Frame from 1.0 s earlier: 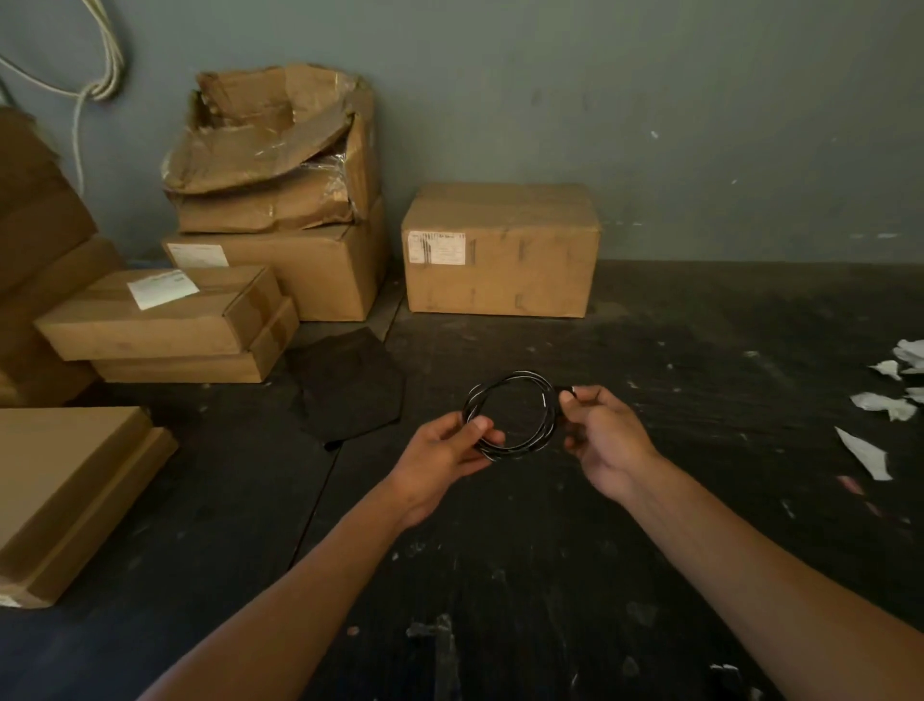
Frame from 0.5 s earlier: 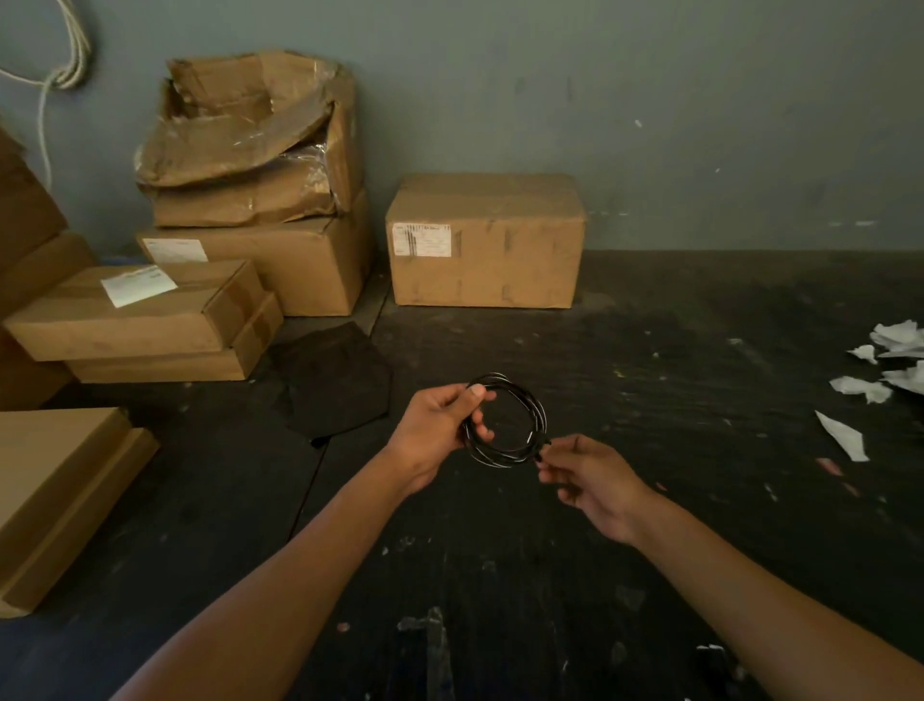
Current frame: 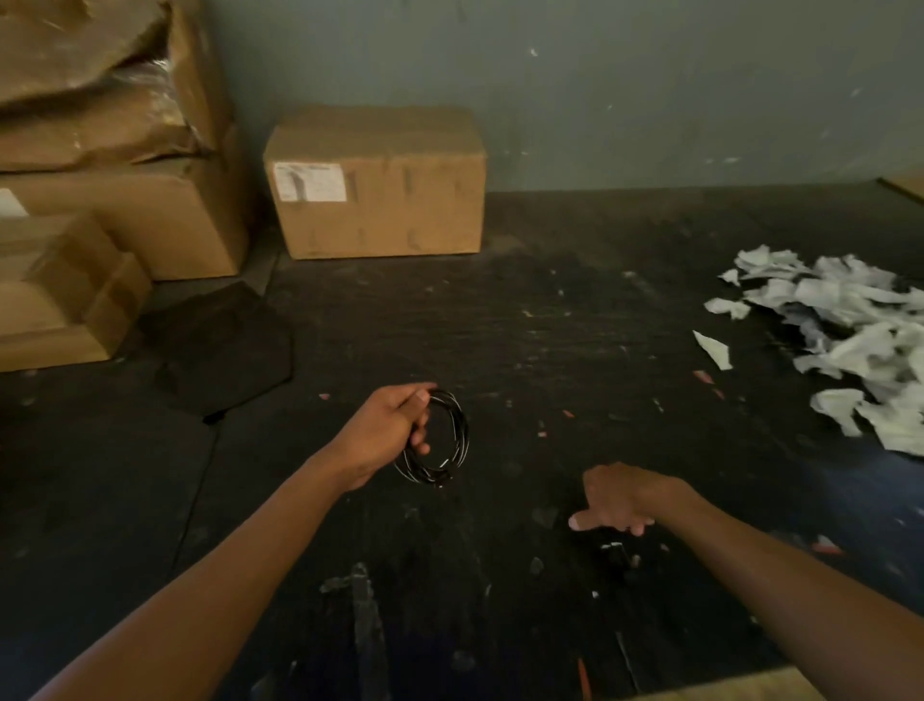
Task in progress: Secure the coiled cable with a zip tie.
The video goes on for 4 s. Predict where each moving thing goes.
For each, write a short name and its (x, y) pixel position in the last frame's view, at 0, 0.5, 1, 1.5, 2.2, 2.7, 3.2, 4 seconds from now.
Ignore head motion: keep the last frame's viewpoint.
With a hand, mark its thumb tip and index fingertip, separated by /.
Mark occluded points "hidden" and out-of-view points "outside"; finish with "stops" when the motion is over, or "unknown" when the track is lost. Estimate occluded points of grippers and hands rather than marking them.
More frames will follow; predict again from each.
coiled black cable: (433, 437) (453, 468) (409, 448) (379, 409) (360, 415) (350, 405) (359, 374) (403, 390)
black cable tie strap: (616, 561) (600, 548) (435, 390) (383, 362) (363, 368) (365, 375) (390, 363) (383, 349)
left hand: (425, 393)/(437, 380) (452, 421)/(479, 429) (431, 390)/(441, 408) (376, 348)/(394, 364) (355, 352)/(371, 365) (353, 351)/(366, 367) (360, 333)/(371, 318) (395, 360)/(403, 344)
right hand: (570, 520)/(603, 516) (589, 555)/(585, 530) (425, 417)/(433, 382) (402, 368)/(385, 352) (391, 382)/(388, 381) (391, 360)/(390, 373) (400, 377)/(391, 380) (395, 371)/(387, 371)

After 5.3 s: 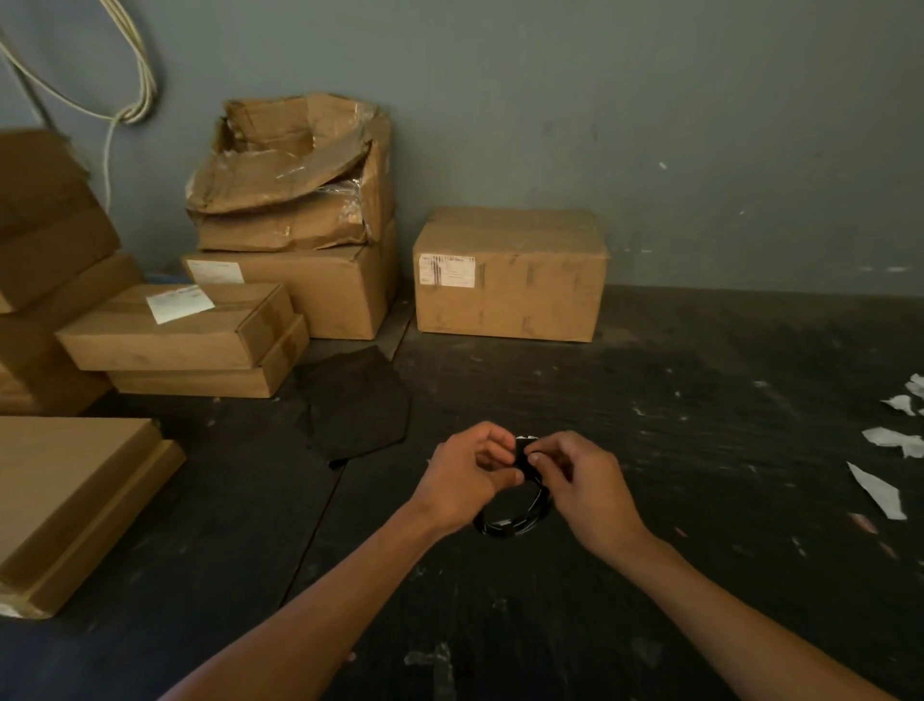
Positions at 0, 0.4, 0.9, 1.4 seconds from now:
coiled black cable: (513, 490) (508, 507) (515, 509) (520, 491)
black cable tie strap: (525, 455) (522, 462) (529, 468) (560, 485)
left hand: (519, 476)/(518, 445) (521, 480)/(511, 442) (519, 474)/(507, 445) (495, 504)/(484, 479)
right hand: (533, 455)/(523, 449) (532, 462)/(527, 458) (534, 454)/(528, 453) (565, 474)/(558, 462)

